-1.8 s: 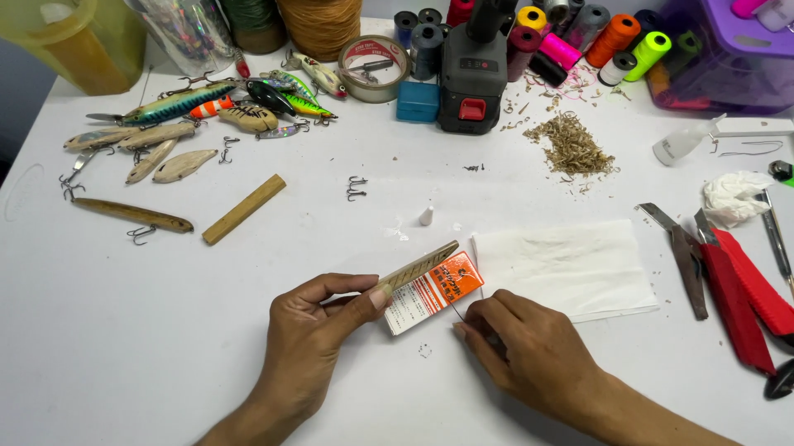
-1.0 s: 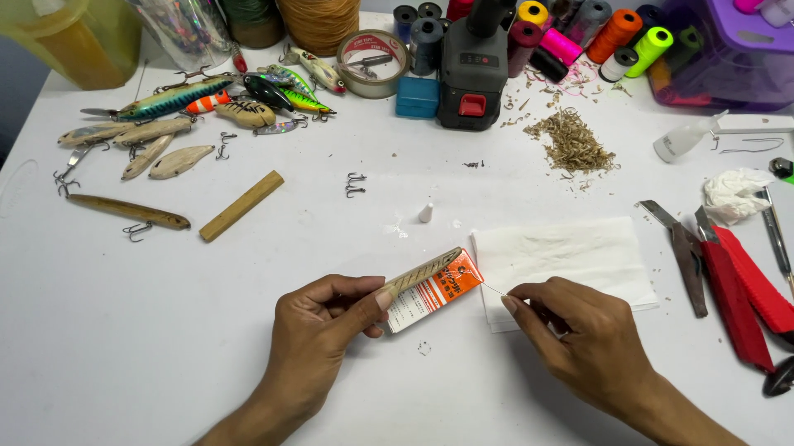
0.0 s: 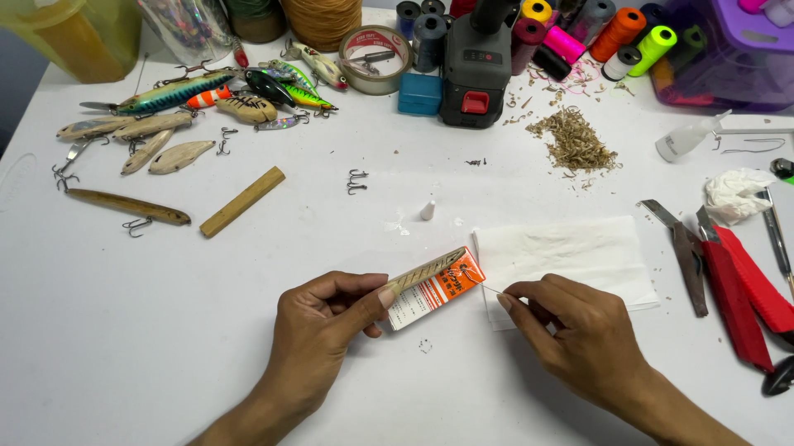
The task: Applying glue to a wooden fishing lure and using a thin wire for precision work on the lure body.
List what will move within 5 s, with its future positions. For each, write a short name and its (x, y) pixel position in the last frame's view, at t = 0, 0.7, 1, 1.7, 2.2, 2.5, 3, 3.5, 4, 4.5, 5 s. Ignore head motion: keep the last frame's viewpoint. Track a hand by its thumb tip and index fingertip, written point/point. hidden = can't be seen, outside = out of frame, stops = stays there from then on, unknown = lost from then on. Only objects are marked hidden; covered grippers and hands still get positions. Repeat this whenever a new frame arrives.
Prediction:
striped carved wooden lure: (419, 273) (429, 280) (428, 281) (431, 279) (423, 272) (423, 273) (428, 277) (433, 282) (435, 282) (430, 277) (426, 275)
left hand: (390, 292)/(391, 283) (396, 298)/(399, 290) (396, 300)/(399, 291) (397, 300)/(398, 290) (390, 293)/(389, 280) (391, 292)/(390, 281) (396, 297)/(395, 286) (402, 302)/(400, 292) (405, 305)/(401, 294) (396, 297)/(397, 288) (394, 297)/(391, 286)

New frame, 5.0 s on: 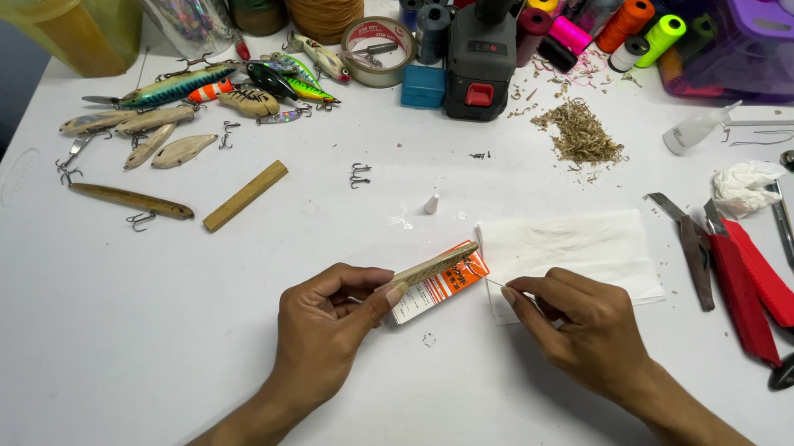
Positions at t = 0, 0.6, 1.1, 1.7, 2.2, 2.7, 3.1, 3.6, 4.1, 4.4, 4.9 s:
striped carved wooden lure: (428, 269) (441, 277) (441, 278) (439, 277) (436, 272) (437, 272) (431, 267) (424, 263) (437, 273) stops
thin bent wire: (494, 281) (489, 279) (479, 288) (499, 275) (509, 266) (498, 275) (505, 267) (494, 283) (496, 285) (472, 290) (488, 277)
left hand: (396, 291)/(393, 280) (404, 304)/(406, 293) (397, 309)/(406, 300) (396, 308)/(407, 303) (396, 305)/(401, 298) (404, 303)/(401, 291) (397, 296)/(394, 285) (392, 287)/(389, 276) (402, 299)/(399, 287) stops
right hand: (512, 294)/(514, 292) (508, 293)/(510, 291) (499, 303)/(501, 301) (519, 288)/(517, 289) (535, 282)/(531, 283) (519, 288)/(518, 286) (528, 282)/(527, 283) (513, 294)/(512, 293) (515, 298)/(515, 293) (491, 306)/(493, 300) (508, 292)/(507, 284)

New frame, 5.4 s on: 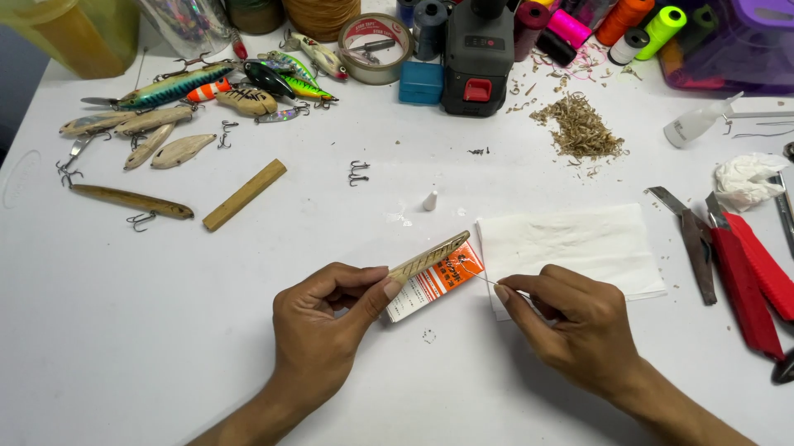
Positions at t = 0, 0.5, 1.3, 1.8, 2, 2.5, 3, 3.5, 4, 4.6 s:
striped carved wooden lure: (424, 260) (430, 264) (438, 267) (437, 267) (433, 266) (429, 264) (430, 266) (440, 270) (437, 269) (427, 262)
thin bent wire: (486, 280) (486, 277) (489, 277) (473, 282) (478, 288) (488, 278) (488, 278) (468, 285) (482, 273) (487, 278)
left hand: (393, 286)/(390, 275) (397, 287)/(394, 279) (403, 292)/(401, 283) (400, 291)/(399, 283) (394, 282)/(397, 278) (392, 280)/(394, 282) (395, 281)/(396, 284) (402, 289)/(405, 292) (398, 288)/(403, 288) (389, 276)/(390, 280)
right hand: (505, 292)/(504, 289) (507, 290)/(504, 288) (505, 288)/(505, 279) (493, 295)/(494, 284) (501, 299)/(501, 290) (508, 289)/(506, 287) (506, 290)/(506, 285) (489, 298)/(490, 289) (500, 288)/(502, 277) (506, 290)/(503, 283)

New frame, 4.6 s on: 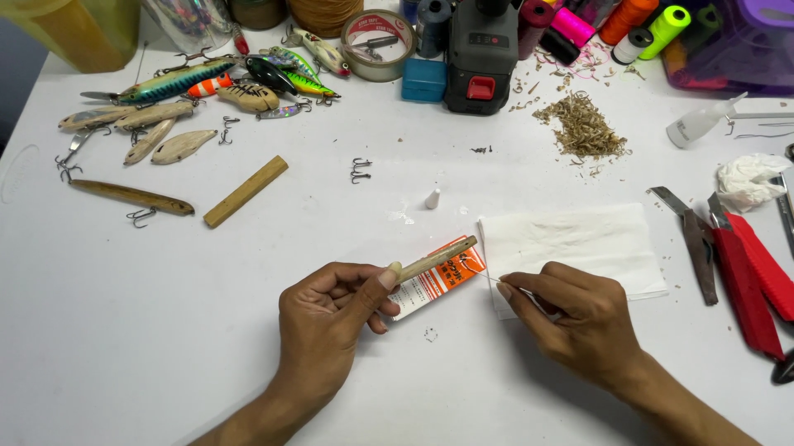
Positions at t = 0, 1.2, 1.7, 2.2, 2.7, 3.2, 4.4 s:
striped carved wooden lure: (429, 261) (444, 271) (440, 267) (433, 262) (434, 262) (443, 270) (431, 259)
thin bent wire: (489, 278) (485, 276) (506, 264) (486, 277) (493, 277) (471, 283) (487, 276)
left hand: (391, 275)/(392, 279) (407, 289)/(411, 289) (401, 285)/(405, 287) (395, 276)/(397, 289) (396, 276)/(401, 288) (405, 287)/(410, 293) (389, 270)/(402, 287)
right hand: (509, 290)/(505, 283) (506, 289)/(507, 280) (525, 277)/(527, 270) (507, 291)/(504, 280) (512, 289)/(510, 281) (493, 297)/(492, 284) (508, 289)/(505, 278)

